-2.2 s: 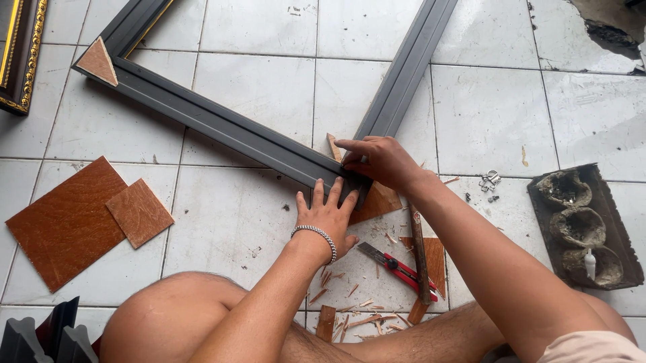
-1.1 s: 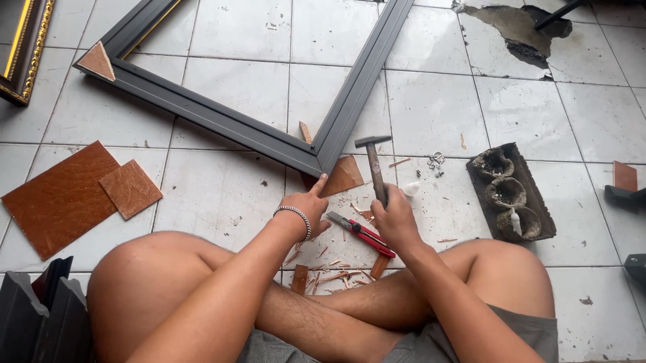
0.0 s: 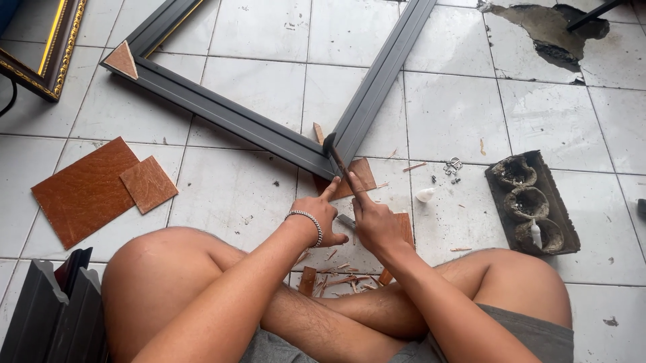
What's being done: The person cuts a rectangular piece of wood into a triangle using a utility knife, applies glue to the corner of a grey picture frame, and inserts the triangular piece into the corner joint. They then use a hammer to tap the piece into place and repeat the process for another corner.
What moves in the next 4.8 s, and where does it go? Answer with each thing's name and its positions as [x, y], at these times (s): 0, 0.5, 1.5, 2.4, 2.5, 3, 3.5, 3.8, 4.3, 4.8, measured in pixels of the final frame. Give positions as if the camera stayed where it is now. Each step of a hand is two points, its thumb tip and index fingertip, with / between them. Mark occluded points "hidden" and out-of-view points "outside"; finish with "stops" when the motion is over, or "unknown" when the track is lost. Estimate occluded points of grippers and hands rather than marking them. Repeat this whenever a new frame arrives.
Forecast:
hammer with wooden handle: [342, 167] [342, 168] [386, 183] [391, 204] [391, 204] [391, 204] [391, 204] [391, 204] [391, 204] [393, 170]
left hand: [344, 238]/[331, 219] [344, 238]/[331, 219] [339, 224]/[331, 218] [340, 214]/[344, 207] [341, 213]/[344, 206] [340, 217]/[341, 203] [343, 216]/[342, 201] [345, 216]/[342, 199] [344, 223]/[343, 204] [343, 238]/[337, 220]
right hand: [355, 201]/[348, 172] [354, 200]/[347, 171] [386, 196]/[386, 188] [466, 189]/[462, 180] [465, 186]/[463, 180] [376, 155]/[375, 151] [331, 151]/[325, 148] [330, 150]/[324, 147] [369, 179]/[369, 159] [390, 211]/[391, 200]

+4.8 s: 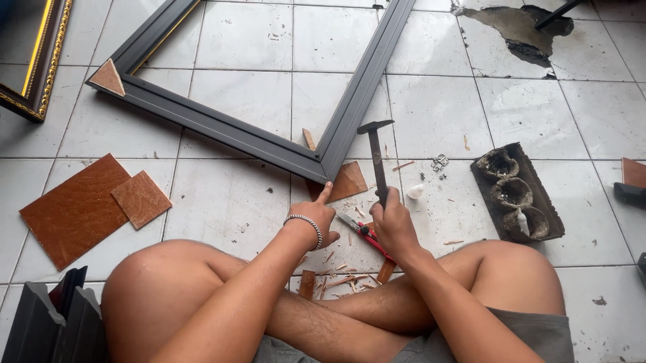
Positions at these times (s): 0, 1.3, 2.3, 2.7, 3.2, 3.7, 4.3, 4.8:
hammer with wooden handle: [378, 166] [337, 173] [405, 198] [405, 211] stops
red utility knife: [365, 232] [365, 232] [365, 232] [376, 239] [392, 225] [389, 234] [382, 236] [380, 229]
triangular plywood piece: [388, 229] [388, 229] [388, 229] [388, 229] [388, 229] [386, 239] [358, 210] [331, 215]
left hand: [336, 236]/[328, 219] [346, 238]/[327, 225] [340, 227]/[339, 214] [347, 233]/[342, 222] [350, 255]/[345, 246] [344, 257]/[338, 250] [352, 205]/[349, 210] [325, 213]/[333, 226]
right hand: [379, 206]/[379, 196] [352, 204]/[341, 176] [412, 222]/[416, 204] [381, 246]/[384, 225] [398, 242]/[388, 216] [394, 252]/[387, 227] [372, 210]/[374, 217] [364, 223]/[370, 243]

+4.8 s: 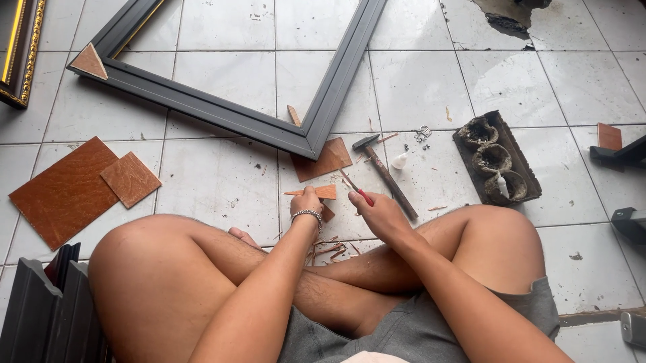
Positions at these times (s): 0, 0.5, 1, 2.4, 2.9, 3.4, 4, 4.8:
red utility knife: [363, 196] [351, 209] [351, 208] [346, 191] [350, 203] [356, 206] [350, 206] [371, 188]
left hand: [312, 189]/[320, 201] [304, 188]/[314, 199] [304, 189]/[313, 199] [311, 193]/[312, 202] [312, 192]/[312, 202] [311, 194]/[313, 203] [312, 195]/[312, 204] [327, 197]/[319, 201]
right hand: [348, 193]/[355, 214] [348, 212]/[357, 220] [346, 211]/[356, 217] [346, 197]/[359, 206] [352, 207]/[362, 219] [354, 210]/[364, 222] [349, 210]/[359, 223] [362, 191]/[364, 204]

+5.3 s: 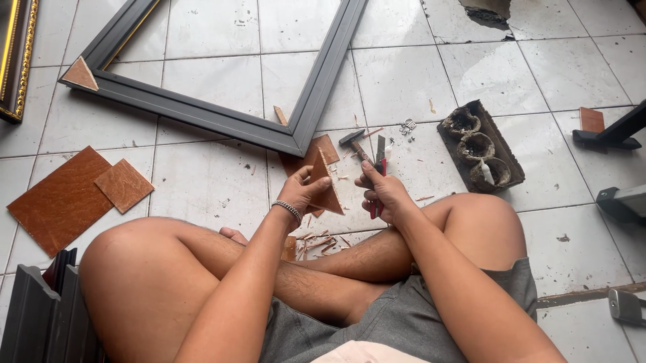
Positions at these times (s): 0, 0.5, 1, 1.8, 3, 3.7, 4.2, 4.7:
red utility knife: [378, 175] [367, 188] [332, 191] [337, 212] [325, 210] [328, 206] [320, 191] [341, 200]
triangular plywood piece: [323, 186] [318, 182] [302, 184] [299, 189] stops
left hand: [330, 180]/[322, 171] [297, 164]/[290, 180] [302, 180]/[308, 196] [297, 187]/[303, 200] [297, 189]/[302, 200] [299, 191]/[297, 201] [299, 190]/[298, 200] [299, 183]/[297, 196]
right hand: [366, 163]/[362, 177] [350, 181]/[348, 184] [317, 195]/[323, 204] [327, 208]/[340, 220] [322, 215]/[335, 221] [322, 209]/[335, 217] [317, 194]/[330, 203] [340, 203]/[353, 206]

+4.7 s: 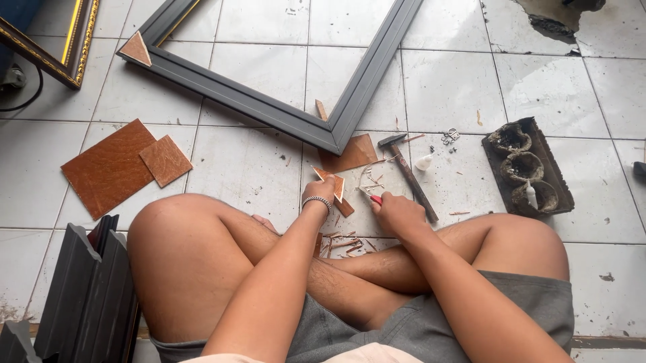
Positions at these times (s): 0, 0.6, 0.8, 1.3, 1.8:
red utility knife: [374, 200] [379, 203] [372, 198] [404, 213] [404, 213]
triangular plywood piece: [332, 184] [374, 182] [369, 164] [331, 141] [335, 132]
left hand: [335, 177]/[331, 189] [365, 195]/[357, 180] [327, 162]/[331, 154] [320, 131]/[317, 124] [327, 134]/[320, 118]
right hand: [376, 202]/[387, 207] [382, 186]/[380, 189] [378, 182]/[384, 183] [342, 136]/[344, 150] [351, 128]/[345, 143]

